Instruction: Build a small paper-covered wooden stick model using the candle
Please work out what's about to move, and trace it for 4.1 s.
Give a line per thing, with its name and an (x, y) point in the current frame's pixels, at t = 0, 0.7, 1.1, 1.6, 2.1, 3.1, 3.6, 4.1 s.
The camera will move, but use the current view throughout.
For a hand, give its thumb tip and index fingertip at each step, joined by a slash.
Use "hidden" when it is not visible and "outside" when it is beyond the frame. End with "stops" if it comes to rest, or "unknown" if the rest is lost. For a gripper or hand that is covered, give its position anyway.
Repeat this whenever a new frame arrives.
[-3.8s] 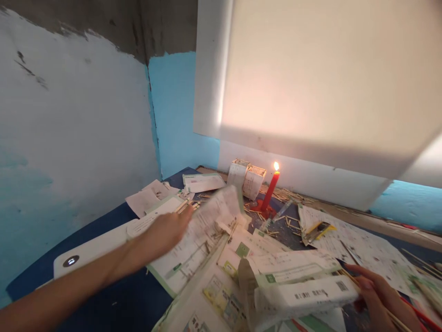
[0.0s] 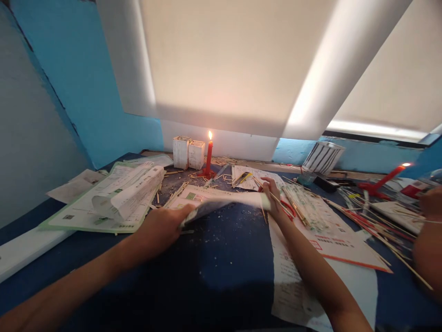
pair of thin wooden sticks: (276, 198) (285, 196) (316, 210) (306, 305) (307, 299) (332, 265) (399, 214) (436, 135)
large green-bordered sheet with colorful pictures: (197, 198) (183, 161) (173, 194) (162, 232) (165, 230) stops
green-bordered page with red and blue labels: (231, 198) (208, 106) (217, 184) (226, 258) (228, 258) (227, 246) stops
white printed paper sheet: (321, 281) (321, 281) (321, 281) (321, 281) (327, 276) (360, 265) (345, 220) (353, 158)
left hand: (175, 223)/(193, 209) (157, 129)/(139, 128) unknown
right hand: (265, 183)/(260, 179) (271, 175)/(266, 174) (301, 191)/(285, 198) (301, 313)/(292, 295) (297, 306)/(297, 290) (327, 249)/(323, 242) (410, 189)/(389, 191) outside/(429, 116)

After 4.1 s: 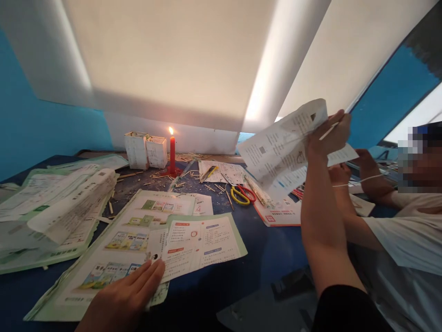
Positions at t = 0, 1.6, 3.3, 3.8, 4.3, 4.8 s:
pair of thin wooden sticks: (330, 130) (248, 183) hidden (191, 141) (190, 149) (190, 149)
long paper-covered stick model: (76, 204) (76, 204) (154, 202) (157, 201) (161, 201) (161, 201)
green-bordered page with red and blue labels: (199, 243) (205, 208) (185, 219) stops
white printed paper sheet: (290, 149) (236, 182) stops
left hand: (130, 291)/(163, 269) (140, 274)/(166, 248) (163, 205)/(167, 179) (167, 198)/(168, 186) (171, 198)/(171, 185) (171, 197)/(171, 186)
right hand: (345, 105)/(326, 118) (251, 171)/(246, 184) unknown

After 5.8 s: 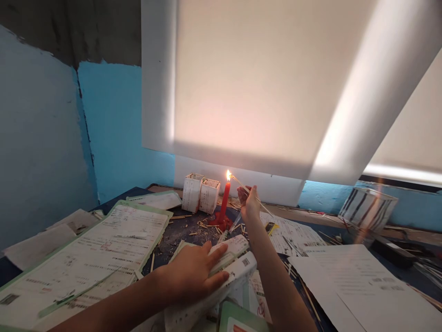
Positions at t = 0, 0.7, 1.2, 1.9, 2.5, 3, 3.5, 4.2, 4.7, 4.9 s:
pair of thin wooden sticks: (253, 196) (253, 197) (253, 197) (253, 198) (253, 197) (272, 188) (280, 245) (287, 265) (283, 271) (283, 272)
long paper-covered stick model: (215, 276) (216, 276) (216, 276) (216, 276) (216, 275) (214, 273) (209, 284) (218, 279) stops
left hand: (229, 274)/(227, 245) (229, 275)/(227, 245) (229, 274)/(227, 245) (229, 274)/(228, 246) (229, 275)/(226, 246) (216, 299)/(230, 248) (198, 309)/(228, 257) (199, 292)/(225, 252) stops
right hand: (255, 183)/(247, 188) (254, 184)/(246, 189) (254, 184)/(246, 189) (254, 184)/(247, 188) (255, 185)/(248, 188) (274, 186)/(273, 186) (277, 233)/(285, 247) (285, 244)/(288, 263) (282, 249)/(284, 268) (285, 248)/(285, 267)

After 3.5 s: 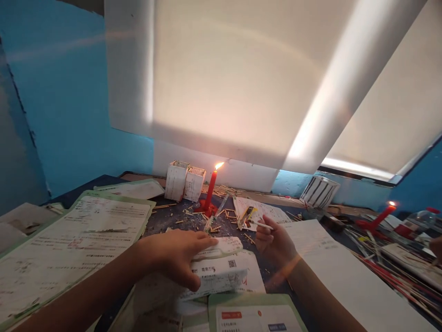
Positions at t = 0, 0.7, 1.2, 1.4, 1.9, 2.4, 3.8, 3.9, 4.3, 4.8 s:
pair of thin wooden sticks: (264, 226) (269, 241) (267, 247) (267, 247) (272, 244) (273, 244) (273, 239) (272, 240) (270, 252) (265, 262)
long paper-covered stick model: (204, 267) (211, 261) (211, 259) (210, 261) (209, 261) (207, 264) (208, 261) (208, 263) (203, 266) (204, 271)
left hand: (196, 291)/(219, 241) (195, 275)/(215, 236) (195, 276)/(216, 236) (195, 278)/(213, 237) (229, 269)/(231, 240) (230, 270)/(232, 260) (231, 271)/(226, 239) (231, 273)/(223, 236) (212, 283)/(214, 239) (214, 307)/(209, 250)
right hand: (261, 216)/(268, 227) (268, 224)/(270, 239) (266, 228)/(267, 244) (269, 227)/(269, 243) (285, 224)/(273, 242) (282, 224)/(273, 243) (282, 223)/(273, 238) (281, 224)/(272, 239) (271, 233)/(261, 250) (262, 244)/(255, 264)

